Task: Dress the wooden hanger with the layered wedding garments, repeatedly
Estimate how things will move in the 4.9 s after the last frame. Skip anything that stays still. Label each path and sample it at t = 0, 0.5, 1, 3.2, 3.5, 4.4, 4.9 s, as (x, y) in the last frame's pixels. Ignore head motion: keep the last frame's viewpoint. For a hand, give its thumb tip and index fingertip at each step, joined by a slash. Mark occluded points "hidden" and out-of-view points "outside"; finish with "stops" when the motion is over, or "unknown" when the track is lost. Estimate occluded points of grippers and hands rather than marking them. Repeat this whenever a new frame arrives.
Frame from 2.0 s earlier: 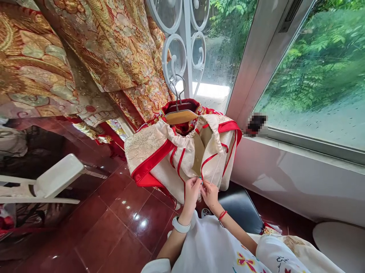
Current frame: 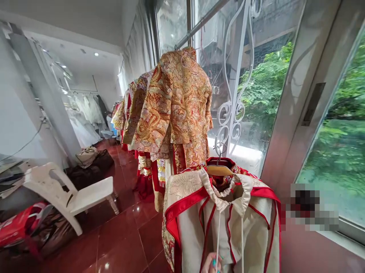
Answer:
cream drawstring skirt with red trim: hidden (219, 241) (222, 244) (222, 256) (224, 254) (227, 259) (227, 251)

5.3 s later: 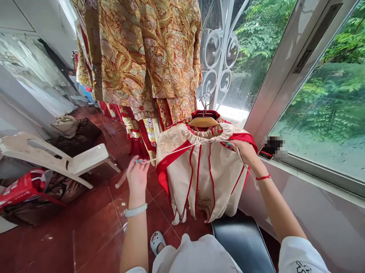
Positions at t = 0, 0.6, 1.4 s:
left hand: (141, 162)/(136, 160) (198, 146)/(197, 142) (201, 153)/(204, 146)

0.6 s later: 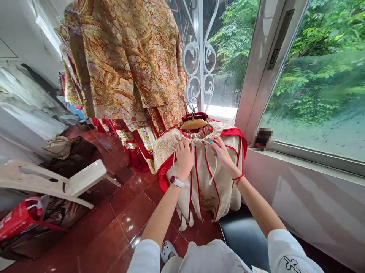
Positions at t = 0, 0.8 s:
right hand: (208, 144)/(210, 142) (209, 134)/(208, 137)

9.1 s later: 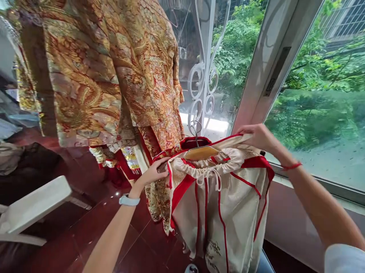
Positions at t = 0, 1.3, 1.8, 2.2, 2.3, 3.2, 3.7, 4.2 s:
cream jacket with gold sequins and red collar: (197, 152) (183, 156) (176, 169) (174, 179) (175, 180) (197, 163) (193, 178) (194, 172)
left hand: (171, 172)/(171, 159) (240, 166)/(244, 161) unknown
right hand: (236, 141)/(236, 140) (265, 173)/(258, 169) (260, 192)/(251, 181) (230, 208)/(229, 192) (233, 207)/(233, 192) (229, 199)/(230, 205) (201, 198)/(201, 200) unknown

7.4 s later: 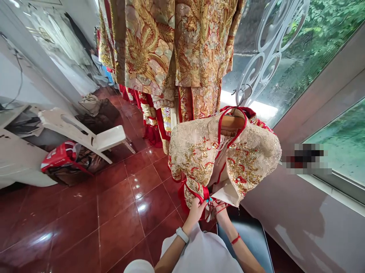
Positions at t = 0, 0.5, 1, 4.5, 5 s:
right hand: (209, 200)/(210, 202) (211, 202)/(211, 204) (215, 202)/(214, 207) (204, 199)/(207, 205) (206, 192)/(210, 200)

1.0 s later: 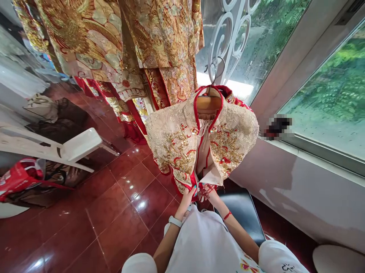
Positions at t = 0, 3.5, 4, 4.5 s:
right hand: (206, 185)/(206, 189) (196, 185)/(199, 189) (196, 178)/(201, 185) unknown

